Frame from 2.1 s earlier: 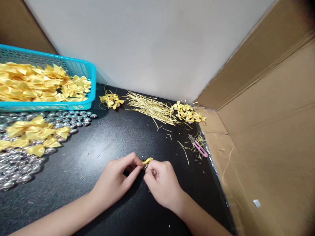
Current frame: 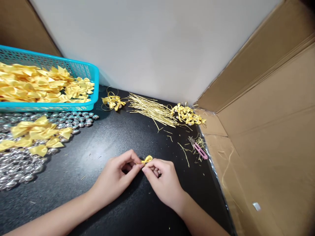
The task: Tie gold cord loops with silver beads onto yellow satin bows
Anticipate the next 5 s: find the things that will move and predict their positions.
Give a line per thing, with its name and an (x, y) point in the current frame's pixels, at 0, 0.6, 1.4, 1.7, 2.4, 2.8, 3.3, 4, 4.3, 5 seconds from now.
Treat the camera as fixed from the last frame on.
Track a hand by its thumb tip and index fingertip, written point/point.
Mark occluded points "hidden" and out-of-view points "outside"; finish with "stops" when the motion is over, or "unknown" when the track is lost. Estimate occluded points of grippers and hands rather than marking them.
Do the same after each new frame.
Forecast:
yellow satin bow with gold cord and silver bead: (147, 161) (146, 162) (145, 159) (142, 156) (141, 159) (143, 162) stops
left hand: (143, 164)/(140, 169) (139, 167)/(140, 172) (139, 165)/(139, 169) (139, 160)/(137, 159) (140, 161)/(147, 156) (140, 164)/(150, 159) stops
right hand: (145, 168)/(144, 176) (144, 170)/(147, 175) (148, 172)/(154, 183) (150, 172)/(155, 183) (153, 169)/(159, 183) (153, 172)/(159, 183) stops

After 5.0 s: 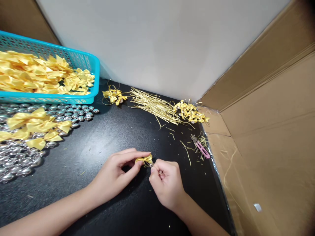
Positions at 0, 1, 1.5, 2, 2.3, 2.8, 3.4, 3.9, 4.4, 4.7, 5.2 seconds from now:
yellow satin bow with gold cord and silver bead: (145, 159) (146, 160) (146, 159) (145, 160) (146, 161) (145, 161) (146, 160) (145, 161) (145, 162) (145, 163) (150, 165)
left hand: (141, 162)/(152, 158) (141, 162)/(152, 156) (142, 161)/(152, 156) (142, 162)/(153, 160) (142, 163)/(152, 160) (143, 163)/(152, 162) (145, 163)/(149, 156) (143, 162)/(143, 160) (143, 164)/(142, 165) (142, 164)/(143, 164) (142, 165)/(149, 159)
right hand: (154, 170)/(162, 181) (154, 172)/(162, 181) (154, 172)/(162, 181) (154, 173)/(162, 182) (153, 171)/(161, 181) (152, 170)/(161, 180) (151, 167)/(151, 177) (147, 164)/(149, 176) (153, 161)/(149, 164) (150, 162)/(149, 168) (198, 144)/(198, 145)

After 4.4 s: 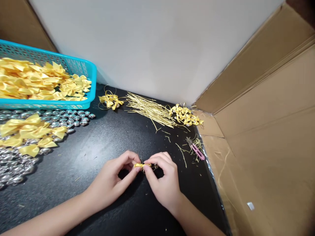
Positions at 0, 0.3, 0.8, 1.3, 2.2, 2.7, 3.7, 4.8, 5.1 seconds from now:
yellow satin bow with gold cord and silver bead: (141, 166) (142, 166) (146, 168) (147, 172) (145, 178) (145, 179) (122, 149) (114, 140) (115, 139)
pink thread snips: (196, 149) (196, 149) (195, 147) (187, 150) (157, 171) (157, 171) (185, 138) (216, 144) (216, 144)
left hand: (139, 167)/(139, 168) (138, 167)/(139, 168) (139, 169)/(146, 163) (140, 172)/(149, 168) (140, 176)/(147, 169) (140, 175)/(146, 170) (125, 148)/(118, 144) (115, 143)/(108, 136) (116, 142)/(110, 138)
right hand: (149, 165)/(145, 167) (147, 165)/(145, 172) (193, 146)/(194, 147) (187, 147)/(183, 148) (153, 175)/(155, 173) (152, 175)/(155, 173) (184, 137)/(183, 139) (124, 193)/(126, 163) (185, 153)/(189, 140)

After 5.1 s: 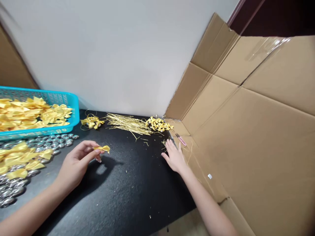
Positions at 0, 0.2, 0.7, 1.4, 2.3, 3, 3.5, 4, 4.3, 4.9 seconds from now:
yellow satin bow with gold cord and silver bead: (102, 149) (103, 149) (117, 150) (121, 140) (123, 147) (128, 148) (132, 162) (132, 165) (130, 165) (131, 169)
left hand: (103, 151)/(98, 149) (102, 150)/(99, 148) (111, 149)/(112, 150) (117, 142)/(117, 145) (123, 148)/(122, 150) (125, 149)/(131, 147) (131, 159)/(135, 160) (133, 164)/(137, 162) (134, 163)/(133, 163) (135, 173)/(136, 168)
right hand: (161, 152)/(164, 142) (131, 180)/(131, 158) (114, 146)/(115, 146) (119, 132)/(122, 135) (127, 126)/(132, 128) (122, 131)/(127, 130) (131, 128)/(135, 128) (135, 130)/(139, 130) stops

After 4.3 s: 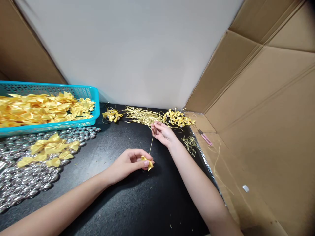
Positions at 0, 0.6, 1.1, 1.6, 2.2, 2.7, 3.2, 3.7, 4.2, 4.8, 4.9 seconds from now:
yellow satin bow with gold cord and silver bead: (148, 163) (149, 167) (148, 169) (147, 158) (147, 159) (147, 165) (145, 171) stops
left hand: (152, 164)/(151, 163) (154, 174)/(154, 167) (154, 175)/(154, 172) (151, 161)/(153, 153) (148, 156)/(148, 159) (144, 162)/(142, 165) (144, 167)/(139, 171) (144, 168)/(139, 174) (143, 168)/(139, 175) stops
right hand: (152, 123)/(156, 123) (154, 122)/(158, 122) (156, 122)/(159, 122) (154, 131)/(154, 129) (151, 159)/(152, 160) (149, 163)/(150, 165) (147, 168)/(150, 169) (147, 169)/(150, 171) stops

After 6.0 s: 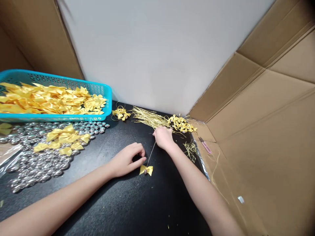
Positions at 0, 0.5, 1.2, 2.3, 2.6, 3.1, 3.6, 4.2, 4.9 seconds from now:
yellow satin bow with gold cord and silver bead: (146, 170) (148, 172) (157, 159) (151, 164) (147, 168) (146, 171) (148, 172) (142, 168) (145, 157)
left hand: (145, 157)/(143, 159) (153, 133)/(150, 137) (155, 164)/(160, 153) (158, 162)/(156, 159) (156, 173)/(152, 160) (151, 176)/(149, 152) (151, 182)/(154, 168) (147, 169)/(151, 164) (145, 159)/(144, 147)
right hand: (154, 134)/(153, 136) (148, 133)/(148, 136) (160, 114)/(161, 116) (162, 114)/(163, 116) (151, 126)/(151, 128) (149, 133)/(148, 135) (149, 130)/(147, 132) (152, 119)/(151, 122) (157, 113)/(158, 113)

